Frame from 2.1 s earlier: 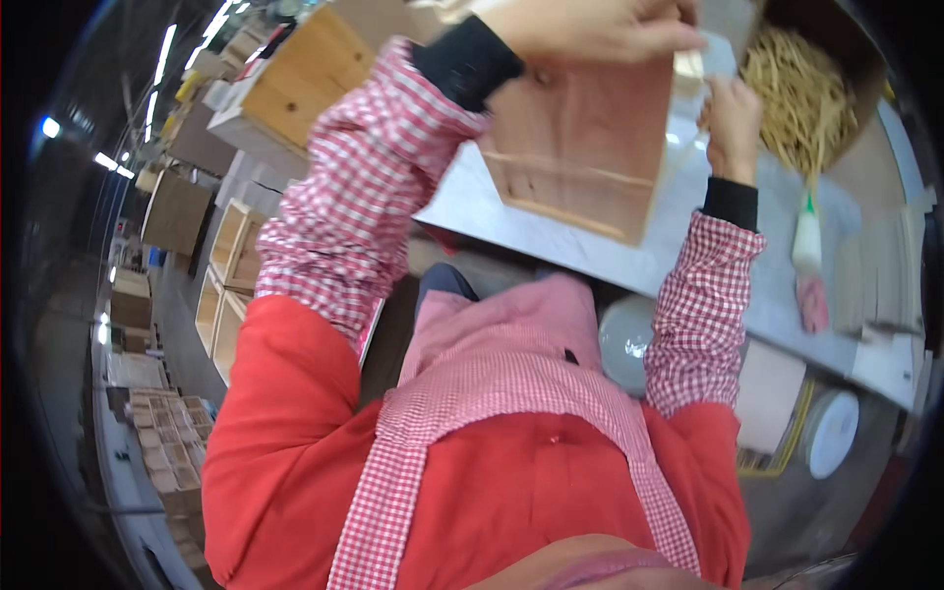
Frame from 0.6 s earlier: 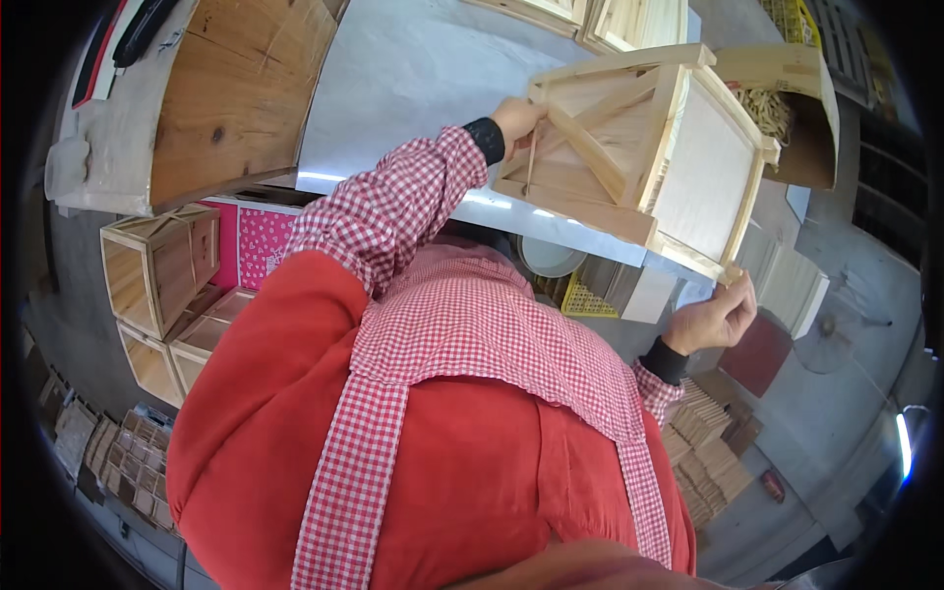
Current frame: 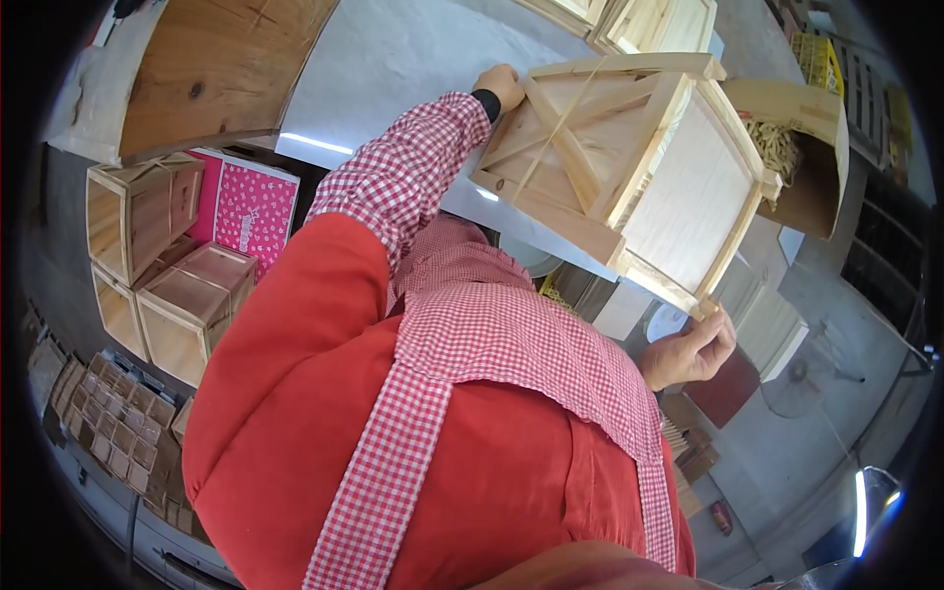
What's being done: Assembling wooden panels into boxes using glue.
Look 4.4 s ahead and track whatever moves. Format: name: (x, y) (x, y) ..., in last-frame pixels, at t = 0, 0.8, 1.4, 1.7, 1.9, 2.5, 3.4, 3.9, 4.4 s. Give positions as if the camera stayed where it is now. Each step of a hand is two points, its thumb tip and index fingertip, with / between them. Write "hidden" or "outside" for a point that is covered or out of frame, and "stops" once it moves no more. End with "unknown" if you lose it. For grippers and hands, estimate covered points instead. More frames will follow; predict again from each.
wooden box with cross braces: (627, 170) (626, 196) (622, 191) (636, 160) (623, 163) (647, 128) (620, 101) (596, 132) (587, 136)
tan rubber band: (555, 130) (567, 154) hidden hidden hidden hidden hidden hidden hidden
left hand: (523, 91)/(514, 78) (524, 98)/(522, 89) (514, 80)/(521, 69) (621, 8)/(630, 13) (658, 44)/(667, 51) (687, 32)/(682, 54) outside/(557, 13) (547, 7)/(556, 18) outside/(625, 12)
right hand: (721, 318)/(712, 317) (722, 331)/(714, 327) (715, 332)/(709, 329) (764, 233)/(759, 215) (756, 172)/(752, 163) (758, 149)/(746, 150) (735, 177)/(727, 161) (745, 127)/(733, 127) (740, 133)/(729, 139)

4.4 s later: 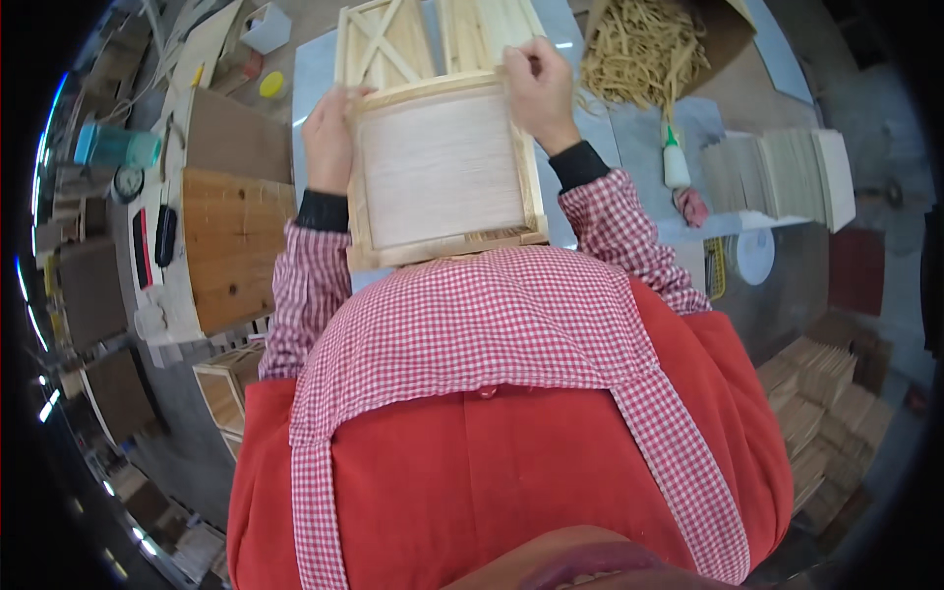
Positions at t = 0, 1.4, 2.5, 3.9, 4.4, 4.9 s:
wooden box with cross braces: (443, 170) (464, 141) (446, 175) (446, 175) (433, 187) (440, 167)
tan rubber band: hidden (620, 47) (414, 64) hidden hidden hidden
left hand: (338, 87)/(365, 93) (366, 80)/(365, 75) (333, 136)/(321, 141) (393, 249)/(363, 212) (513, 236)/(505, 204) (547, 177)/(535, 150)
right hand: (509, 53)/(513, 66) (609, 59)/(612, 60) (538, 71)/(574, 69) (568, 219)/(566, 190) (534, 205)/(546, 206) (550, 189)/(566, 168)

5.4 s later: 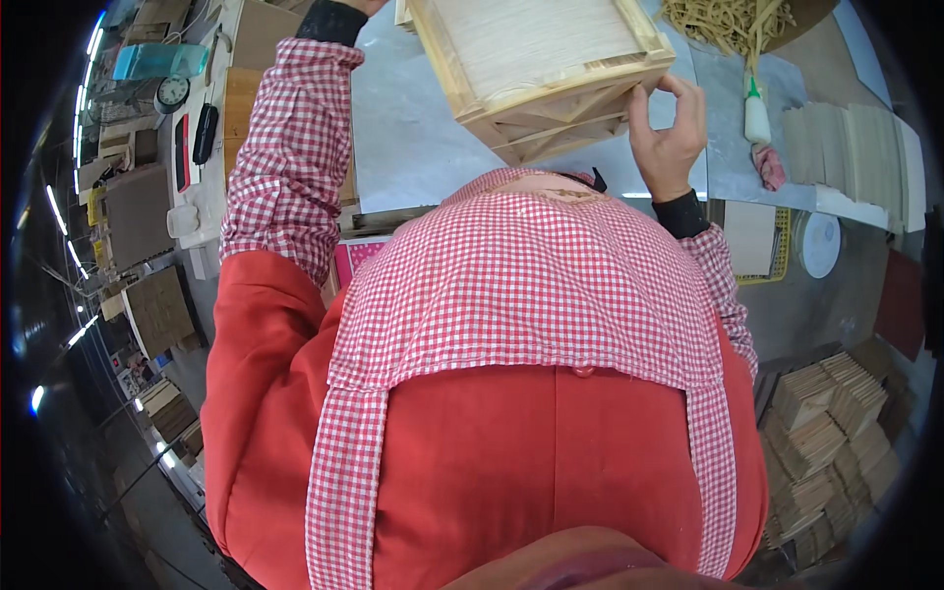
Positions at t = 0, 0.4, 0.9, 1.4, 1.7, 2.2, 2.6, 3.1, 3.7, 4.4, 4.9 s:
wooden box with cross braces: (543, 66) (528, 55) (510, 60) (518, 66) (519, 48) (507, 92) (479, 73) (436, 77) (462, 20) (504, 8) (513, 57)
left hand: outside outside (413, 13)/(424, 18) outside outside (399, 45)/(417, 38) (380, 47)/(395, 44) (356, 129)/(379, 115) (312, 22)/outside (297, 42)/(366, 5) (383, 66)/(405, 53)
right hand: (644, 88)/(659, 75) (662, 37)/(674, 23) (595, 38)/(595, 15) (608, 156)/(597, 169) (578, 121)/(573, 99) (582, 53)/(585, 25) (571, 29)/(566, 6) (569, 85)/(563, 89) (679, 17)/outside (676, 92)/(646, 48) (648, 30)/(636, 6)

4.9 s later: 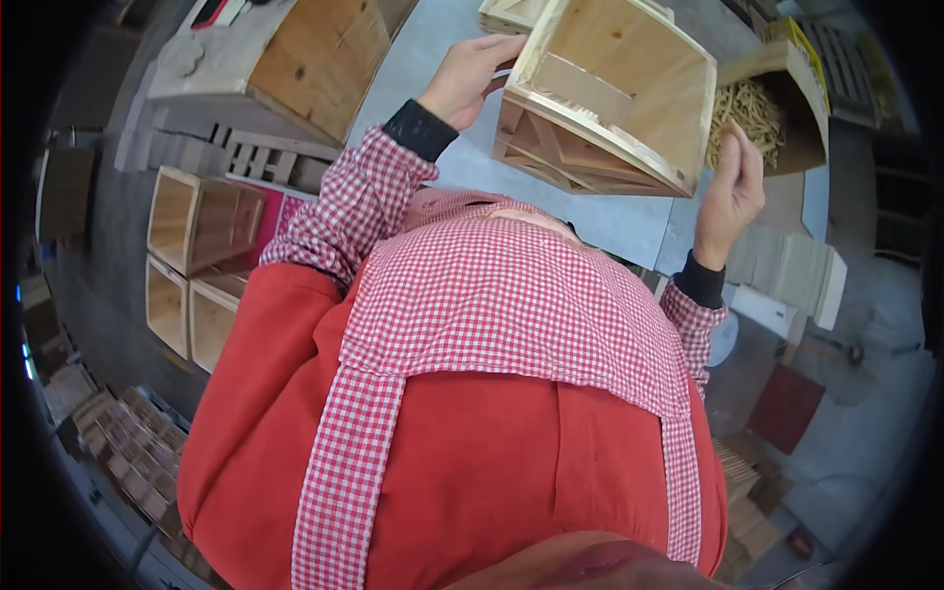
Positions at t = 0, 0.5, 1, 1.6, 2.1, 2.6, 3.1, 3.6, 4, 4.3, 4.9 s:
wooden box with cross braces: (608, 100) (569, 97) (578, 73) (605, 79) (613, 84) (620, 97) (612, 90) (624, 83) (618, 68) (609, 77) (495, 157)
left hand: (518, 40)/(533, 43) (517, 38)/(523, 48) (518, 20)/(531, 30) outside outside outside (532, 82)/(535, 46) (592, 154)/(619, 70) (645, 221)/(702, 166) (661, 184)/(698, 112) (412, 203)/(406, 202)
right hand: (729, 143)/(725, 124) (540, 112)/(523, 82) (559, 111)/(541, 82) (551, 124)/(534, 94) (709, 74)/(713, 51) (703, 81)/(711, 63) (676, 173)/(690, 136) (661, 184)/(668, 148) (652, 195)/(666, 154) (654, 184)/(667, 143) (606, 133)/(591, 101)

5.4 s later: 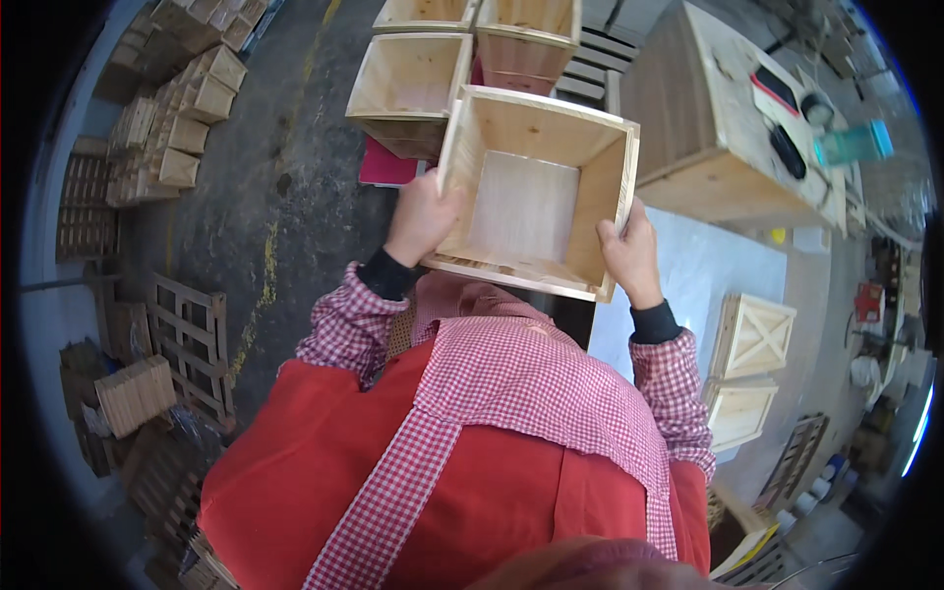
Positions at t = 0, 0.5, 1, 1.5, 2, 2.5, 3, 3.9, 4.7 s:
wooden box with cross braces: (534, 192) (515, 69) (517, 87) (514, 85) (470, 90) (315, 84) (208, 94) (131, 131) (162, 104)
wooden box with cross braces: (409, 91) (409, 91) (409, 91) (446, 108) (306, 153) (215, 281) (240, 314) (163, 299) (129, 208)
wooden box with cross braces: (428, 15) (428, 15) (428, 15) (432, 21) (240, 129) (177, 348) (210, 359) (149, 338) (97, 241)
wooden box with cross braces: (527, 37) (527, 37) (527, 37) (543, 27) (553, 27) (424, 7) (274, 32) (166, 125) (195, 111)
left hand: (463, 186)/(456, 181) (480, 113)/(468, 115) (420, 75)/(419, 43) (427, 76)/(427, 68) (288, 153)/(280, 155) (205, 319)/(204, 328) (229, 370)/(242, 374) (167, 314)/(167, 322) (110, 227)/(111, 237)
right hand: (603, 219)/(618, 201) (592, 147)/(601, 148) (574, 124)/(590, 122) (548, 77)/(548, 53) (542, 74)/(554, 64) (399, 44)/(417, 38) (249, 64)/(266, 52) (154, 108)/(159, 104) (190, 73)/(196, 72)

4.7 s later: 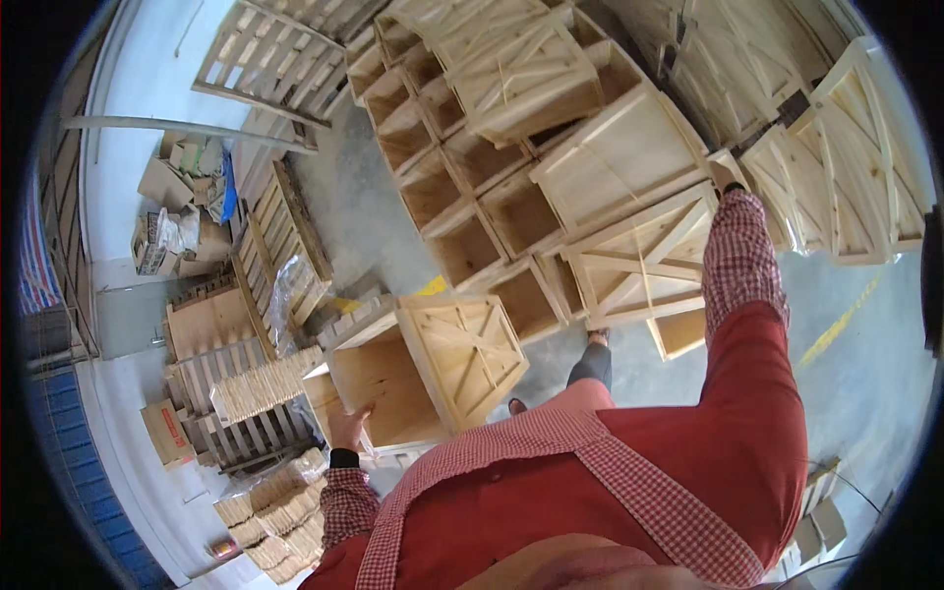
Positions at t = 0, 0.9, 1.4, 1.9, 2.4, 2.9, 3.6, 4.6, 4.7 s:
wooden box with cross braces: (619, 159) (550, 210) (550, 210) (550, 210) (579, 182) (560, 162) (528, 142) (543, 141) (522, 136)
wooden box with cross braces: (420, 369) (424, 269) (475, 291) (527, 294) stops
wooden box with cross braces: (325, 406) (340, 192) (398, 246) (466, 224) (478, 181) stops
left hand: (367, 406)/(361, 413) (373, 241)/(364, 228) (470, 238)/(470, 209) (569, 210)/(568, 201) (573, 143)/(566, 139) (575, 145)/(569, 141) (571, 153)/(571, 150) (575, 154)/(570, 149) (567, 154)/(563, 142)
right hand: (698, 159)/(701, 162) (431, 357)/(468, 325) (447, 349)/(475, 343) (535, 341)/(535, 337) (536, 345)/(531, 343) (555, 358)/(552, 359) (591, 142)/(579, 125) (589, 152)/(588, 139) (574, 154)/(575, 140)

